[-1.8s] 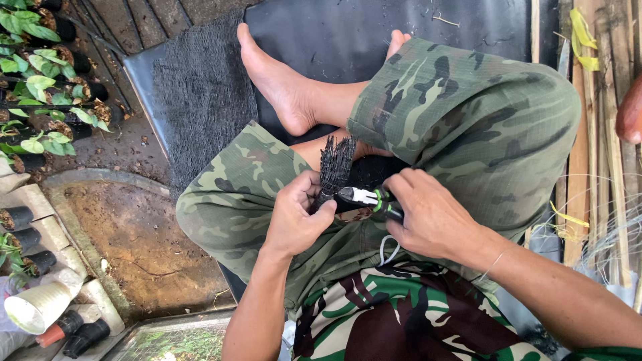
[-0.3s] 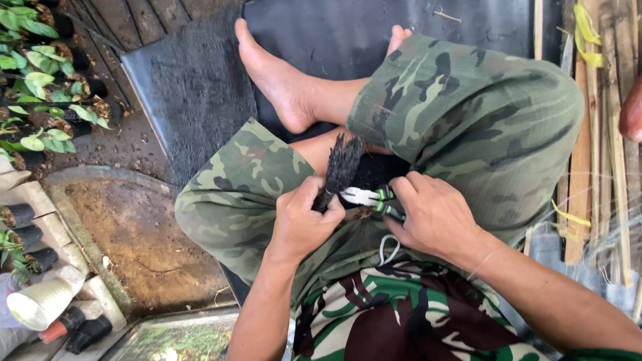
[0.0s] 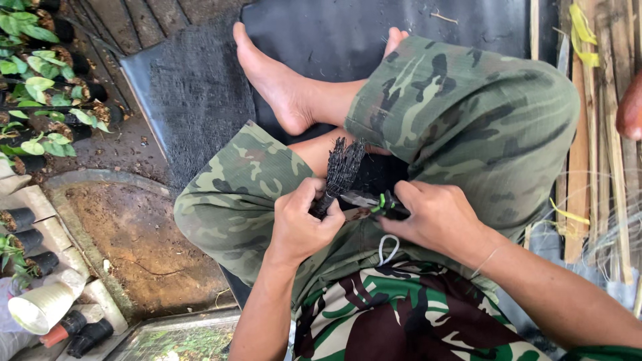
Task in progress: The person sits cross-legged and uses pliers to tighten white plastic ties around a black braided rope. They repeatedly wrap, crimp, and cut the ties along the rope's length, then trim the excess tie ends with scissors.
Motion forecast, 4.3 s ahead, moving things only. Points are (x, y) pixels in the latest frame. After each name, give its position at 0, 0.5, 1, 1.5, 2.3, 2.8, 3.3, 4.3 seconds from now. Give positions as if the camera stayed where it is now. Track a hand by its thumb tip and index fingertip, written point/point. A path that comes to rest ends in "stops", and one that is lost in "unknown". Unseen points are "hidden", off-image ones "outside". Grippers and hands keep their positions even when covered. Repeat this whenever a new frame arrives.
black braided rope with frayed end: (338, 178) (338, 175) (338, 177) (340, 177) (329, 170) (311, 162) stops
green and black pliers: (379, 204) (372, 197) (376, 203) (380, 193) (388, 194) (348, 216) (345, 212) (340, 217)
left hand: (333, 200)/(325, 190) (333, 196)/(323, 189) (333, 197)/(322, 191) (335, 198)/(322, 191) (330, 194)/(321, 181) (320, 184)/(306, 172) stops
right hand: (381, 222)/(409, 205) (384, 213)/(374, 186) (381, 222)/(406, 203) (403, 203)/(401, 189) (389, 211)/(388, 190) (349, 233)/(349, 238) (340, 231)/(344, 239) (342, 237)/(328, 251)

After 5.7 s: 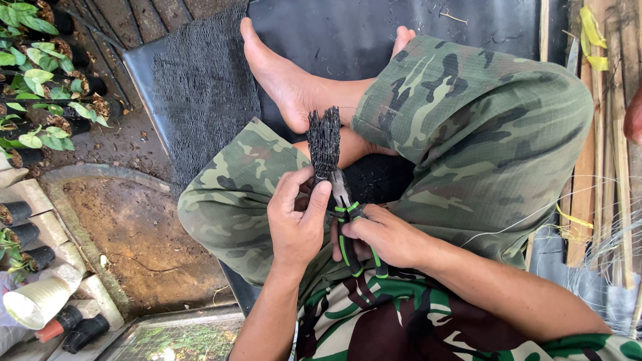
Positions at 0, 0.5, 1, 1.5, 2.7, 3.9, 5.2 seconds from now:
black braided rope with frayed end: (324, 162) (322, 162) (309, 163) (306, 169) (316, 181) (308, 191) (404, 123)
green and black pliers: (348, 211) (349, 205) (355, 203) (362, 200) (385, 209) (346, 147) (352, 140)
left hand: (327, 185)/(320, 170) (322, 180)/(315, 170) (313, 183)/(310, 174) (312, 185)/(303, 188) (306, 176)/(323, 170) (303, 138)/(319, 130) (352, 231)/(353, 234)
right hand: (349, 228)/(342, 249) (344, 221)/(349, 231) (355, 217)/(346, 206) (359, 216)/(354, 214) (363, 213)/(374, 176) (348, 169)/(355, 134) (388, 119)/(381, 163)

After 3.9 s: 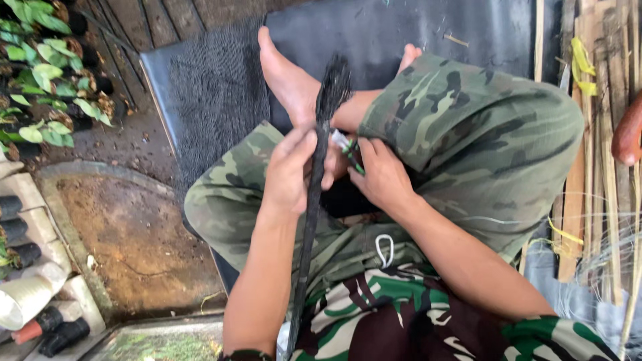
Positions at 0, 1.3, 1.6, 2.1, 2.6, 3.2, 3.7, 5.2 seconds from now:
black braided rope with frayed end: (315, 186) (408, 126) (405, 145) (367, 198) (372, 191) (370, 191) (367, 187) (309, 174)
green and black pliers: (349, 150) (358, 140) (358, 140) (358, 140) (358, 140) (358, 140) (358, 140) (354, 227)
left hand: (313, 135)/(328, 129) (354, 227)/(354, 231) (355, 225)/(361, 242) (348, 223)/(358, 223) (352, 228)/(355, 222) (348, 230)/(355, 227) (354, 212)/(365, 211) (308, 159)/(324, 157)
right hand: (351, 171)/(359, 138) (394, 120)/(385, 161) (389, 146)/(389, 191) (394, 115)/(391, 158) (414, 100)/(406, 143) (412, 98)/(405, 142) (396, 98)/(392, 138) (348, 237)/(358, 210)

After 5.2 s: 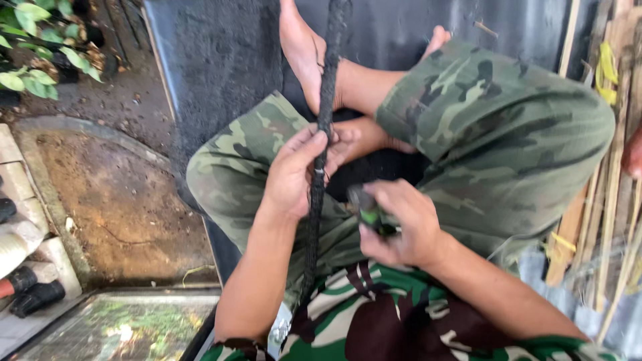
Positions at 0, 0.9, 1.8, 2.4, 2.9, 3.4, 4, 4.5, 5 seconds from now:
black braided rope with frayed end: (321, 155) (356, 138) (338, 141) (356, 148) (345, 122) (361, 126) (374, 136) (385, 134) (389, 142)
green and black pliers: (369, 214) (374, 179) (378, 227) (421, 147) (382, 137) (379, 133) (393, 130) stops
thin white tying wire: (532, 231) (532, 231) (532, 231) (532, 231) (532, 231) (532, 231) (532, 231) (532, 231) (531, 254)
left hand: (322, 140)/(338, 140) (347, 156)/(372, 145) (335, 146)/(350, 154) (352, 171)/(363, 177) (347, 134)/(356, 130) (355, 146)/(362, 159) (362, 152)/(375, 158) (375, 145)/(386, 151) (376, 152)/(386, 160)
right hand: (357, 224)/(376, 197) (343, 193)/(359, 167) (355, 223)/(367, 207) (387, 148)/(405, 142) (362, 148)/(370, 130) (385, 117)/(374, 107) (389, 172)/(377, 179) (433, 322)/(428, 291) (512, 294)/(528, 284)

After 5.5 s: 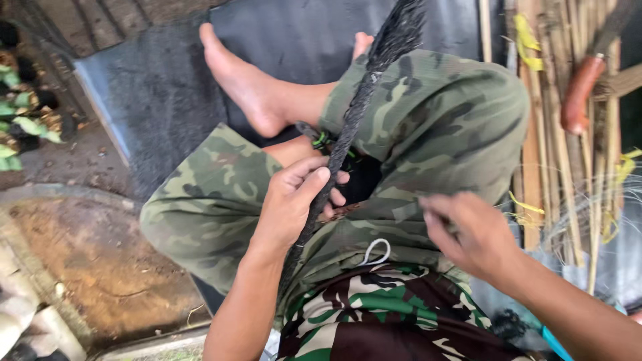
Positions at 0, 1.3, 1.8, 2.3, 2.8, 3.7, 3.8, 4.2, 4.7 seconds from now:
thin white tying wire: (502, 216) (470, 196) (467, 196) (465, 195) (471, 196) stops
left hand: (322, 173)/(337, 169) (335, 179)/(333, 163) (328, 172)/(329, 162) (328, 168)/(332, 163) (331, 165)/(334, 164) (331, 175)/(326, 176) (330, 176)/(325, 177) (330, 177)/(335, 175) (327, 173)/(329, 171)
right hand: (427, 222)/(424, 206) (333, 178)/(360, 158) (347, 170)/(348, 170) (347, 170)/(347, 170) (342, 167)/(344, 170) (344, 179)/(344, 171) (342, 178)/(342, 169) (345, 179)/(349, 178) (342, 176)/(343, 171)

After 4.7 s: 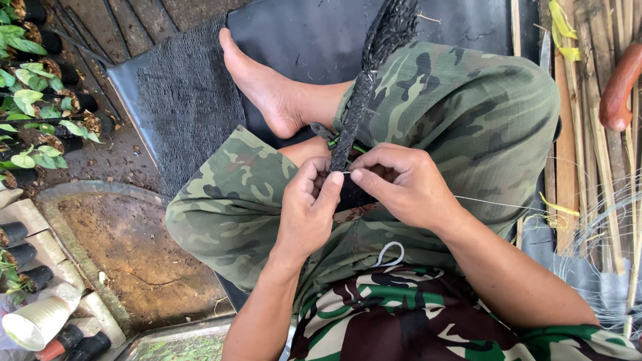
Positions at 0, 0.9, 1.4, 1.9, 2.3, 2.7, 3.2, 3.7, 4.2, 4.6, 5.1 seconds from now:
black braided rope with frayed end: (342, 150) (316, 153) (319, 149) (330, 165) (331, 167) (332, 167) (336, 169) (340, 169) (330, 167) (325, 168) (318, 170)
green and black pliers: (331, 141) (335, 146) (346, 176) (366, 217) (360, 217) (360, 217) (360, 214) (365, 214) (372, 208) (372, 195) (356, 198)
thin white tying wire: (492, 202) (460, 194) (461, 193) (452, 195) (451, 193) (450, 193) (452, 193) (456, 193) (461, 190) (489, 197) (489, 197)
left hand: (339, 173)/(342, 171) (317, 169)/(322, 167) (318, 172)/(324, 166) (327, 188)/(320, 181) (330, 191)/(323, 184) (331, 190)/(320, 181) (335, 191)/(324, 181) (337, 191)/(326, 180) (329, 190)/(327, 185) (322, 195)/(323, 188) (320, 194)/(320, 189)
right hand: (355, 176)/(356, 171) (340, 195)/(342, 167) (344, 192)/(343, 169) (365, 235)/(363, 201) (361, 233)/(360, 195) (359, 231)/(358, 194) (358, 228)/(361, 194) (354, 229)/(353, 203) (359, 225)/(354, 208) (358, 205)/(358, 173) (350, 209)/(358, 170)

